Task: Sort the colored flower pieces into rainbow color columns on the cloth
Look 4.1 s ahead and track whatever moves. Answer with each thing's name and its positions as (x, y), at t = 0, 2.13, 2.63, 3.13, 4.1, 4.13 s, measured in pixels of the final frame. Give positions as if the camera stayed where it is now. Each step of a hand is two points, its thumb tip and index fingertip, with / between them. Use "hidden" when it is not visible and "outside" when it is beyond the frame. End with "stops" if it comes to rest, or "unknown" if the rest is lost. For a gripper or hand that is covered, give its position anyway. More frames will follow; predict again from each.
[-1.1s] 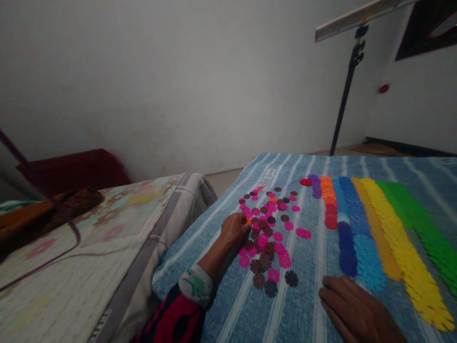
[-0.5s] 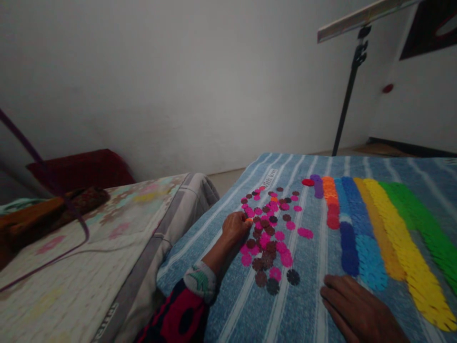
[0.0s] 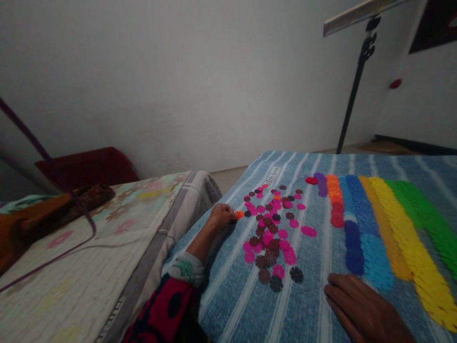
orange flower piece: (239, 215) hidden hidden (280, 188) (316, 198) (317, 198)
left hand: (236, 217)/(233, 218) (281, 194)/(276, 191) (278, 187)/(272, 187) (282, 187)/(278, 187) (315, 197)/(317, 201) (316, 197)/(318, 201)
right hand: (340, 303)/(326, 296) (331, 289)/(325, 296) (332, 288)/(327, 298) (332, 287)/(326, 294) (346, 227)/(339, 218) (344, 224)/(338, 214)

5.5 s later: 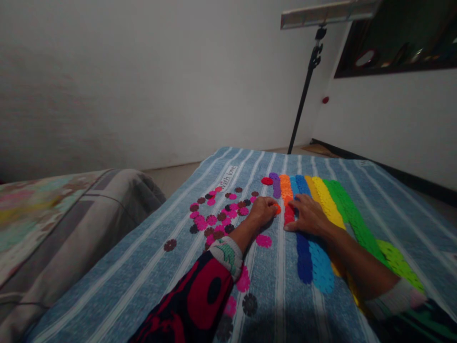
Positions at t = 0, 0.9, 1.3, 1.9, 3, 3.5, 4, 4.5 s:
orange flower piece: (277, 210) (289, 203) stops
left hand: (275, 210)/(280, 212) (287, 206)/(293, 209) (283, 202)/(289, 200) (283, 204)/(286, 207) (280, 206)/(286, 202) (280, 207)/(286, 203) (277, 211)/(282, 212) (287, 220)/(289, 223)
right hand: (284, 226)/(288, 206) (285, 226)/(286, 205) (285, 226)/(288, 206) (285, 226)/(293, 209) (284, 218)/(293, 208) (285, 216)/(292, 206) (285, 243)/(284, 241) (272, 295)/(274, 302)

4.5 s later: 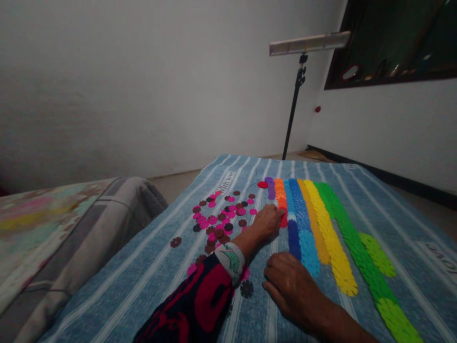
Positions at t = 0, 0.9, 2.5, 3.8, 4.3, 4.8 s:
left hand: (280, 219)/(282, 221) (221, 210)/(224, 210) (207, 201)/(205, 202) (274, 220)/(280, 221) (252, 229)/(252, 233) (190, 225)/(194, 222)

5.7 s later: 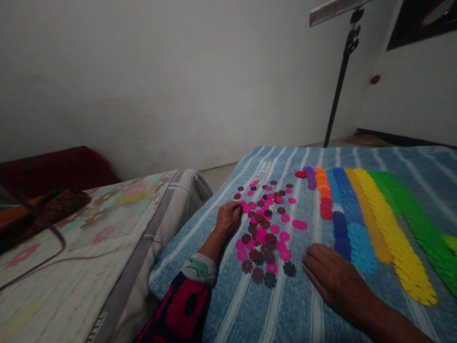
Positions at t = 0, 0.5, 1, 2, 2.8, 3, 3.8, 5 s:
left hand: (239, 209)/(244, 208) (269, 238)/(271, 230) (271, 239)/(273, 230) (297, 237)/(302, 234) (287, 236)/(291, 234) (286, 233)/(290, 233) (291, 242)/(292, 245) (254, 217)/(256, 220)
right hand: (308, 265)/(305, 271) (308, 267)/(308, 273) (308, 267)/(307, 272) (306, 261)/(305, 269) (309, 263)/(301, 263) stops

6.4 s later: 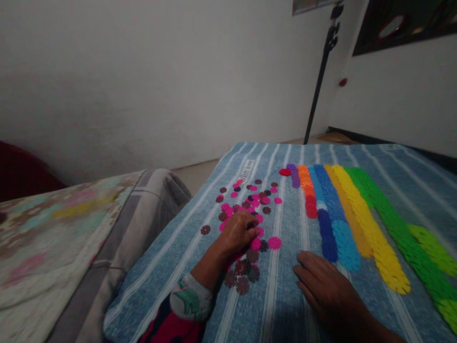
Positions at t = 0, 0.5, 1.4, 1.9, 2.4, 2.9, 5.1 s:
left hand: (256, 231)/(255, 233) (253, 232)/(252, 234) (257, 234)/(255, 233) (258, 220)/(257, 220) stops
right hand: (305, 280)/(295, 273) (305, 277)/(294, 272) (305, 279)/(295, 273) (306, 278)/(294, 272) (305, 279)/(295, 272) (305, 279)/(294, 272) (299, 259)/(292, 267)

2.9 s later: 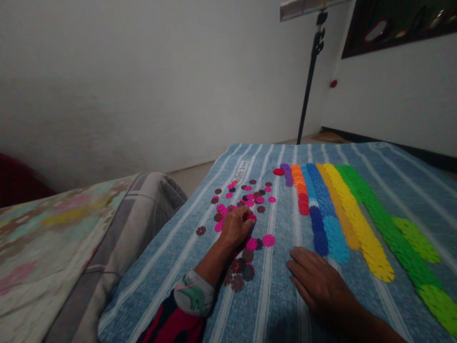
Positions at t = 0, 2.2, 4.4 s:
pink flower piece: (252, 218) hidden (290, 183)
right hand: (298, 274)/(288, 268) (292, 255)/(285, 263) (293, 269)/(285, 268)

